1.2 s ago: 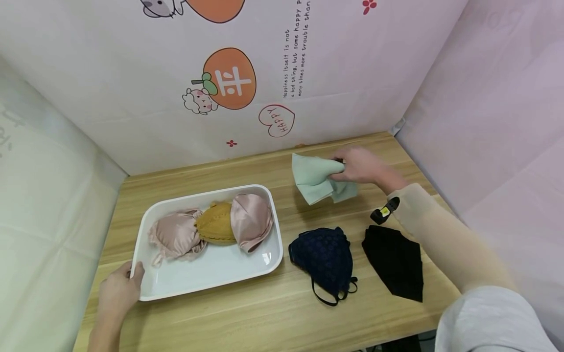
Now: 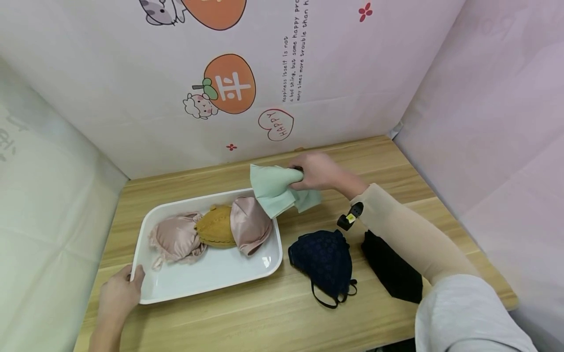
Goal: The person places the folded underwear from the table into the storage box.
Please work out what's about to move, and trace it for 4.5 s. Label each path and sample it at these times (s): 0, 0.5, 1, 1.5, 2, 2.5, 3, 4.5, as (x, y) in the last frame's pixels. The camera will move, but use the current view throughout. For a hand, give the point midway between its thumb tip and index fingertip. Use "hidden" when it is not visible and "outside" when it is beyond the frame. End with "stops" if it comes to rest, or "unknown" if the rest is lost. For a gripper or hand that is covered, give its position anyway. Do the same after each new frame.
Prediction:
mint green folded bra: (279, 190) (259, 194) (237, 204) (210, 219) (195, 231) (184, 249) (173, 263) (173, 274)
right hand: (293, 179) (275, 183) (255, 191) (231, 207) (217, 220) (206, 235) (196, 251) (191, 273)

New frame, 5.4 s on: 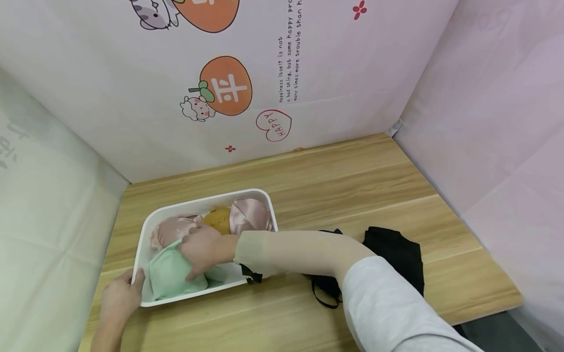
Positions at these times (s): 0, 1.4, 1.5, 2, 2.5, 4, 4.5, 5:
right hand: (192, 269) (219, 223) (222, 220) (242, 208) (264, 206) (318, 227) (327, 243) (332, 252)

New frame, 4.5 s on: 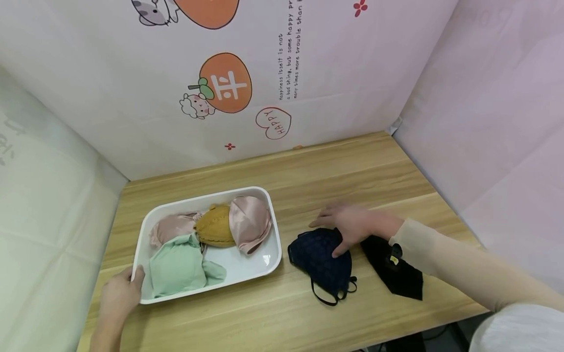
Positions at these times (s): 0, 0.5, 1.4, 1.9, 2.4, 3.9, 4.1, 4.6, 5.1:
navy blue lace bra: (323, 259) (323, 259) (321, 260) (319, 261) (316, 259) (300, 212) (294, 211) (272, 213) (248, 218)
right hand: (326, 241) (331, 250) (330, 252) (332, 254) (335, 252) (322, 205) (316, 204) (295, 203) (270, 205)

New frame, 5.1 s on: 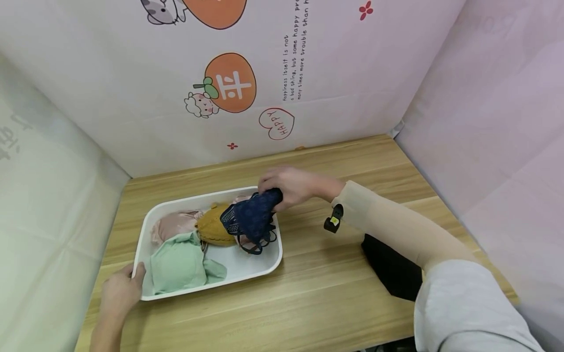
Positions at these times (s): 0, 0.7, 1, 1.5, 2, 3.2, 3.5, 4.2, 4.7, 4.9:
navy blue lace bra: (251, 217) (231, 228) (225, 236) (222, 247) (221, 258) (219, 258) (219, 252) stops
right hand: (272, 204) (246, 213) (238, 218) (229, 227) (221, 241) (215, 243) (215, 234) (226, 216) (235, 206) (243, 202)

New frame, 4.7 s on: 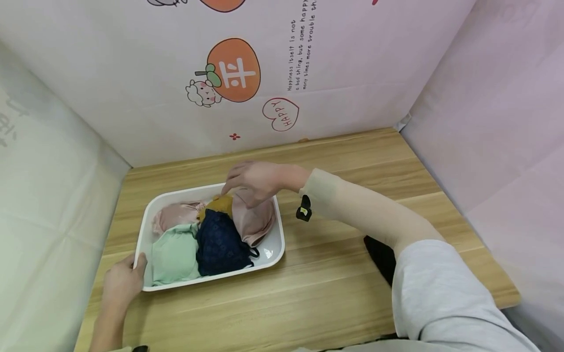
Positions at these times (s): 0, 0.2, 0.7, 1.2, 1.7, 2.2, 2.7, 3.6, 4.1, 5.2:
black folded underwear: (382, 258) (382, 258) (382, 258) (382, 258) (382, 258) (382, 258) (382, 258) (382, 258) (382, 258) (409, 258)
right hand: (238, 200) (246, 196) (270, 192) (296, 188) (318, 188) (339, 192) (358, 199) (387, 220) (397, 239) (400, 252)

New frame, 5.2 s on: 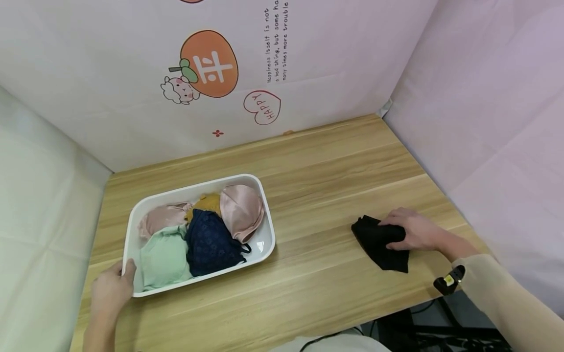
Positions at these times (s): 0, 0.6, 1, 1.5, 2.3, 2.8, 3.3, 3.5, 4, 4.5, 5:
black folded underwear: (382, 242) (375, 230) (368, 213) (352, 197) (319, 182) (281, 187) (253, 199) (246, 206) (240, 236) (242, 246) (245, 246)
right hand: (387, 237) (386, 226) (381, 212) (366, 195) (334, 180) (296, 183) (270, 193) (261, 201) (252, 225) (254, 237) (256, 240)

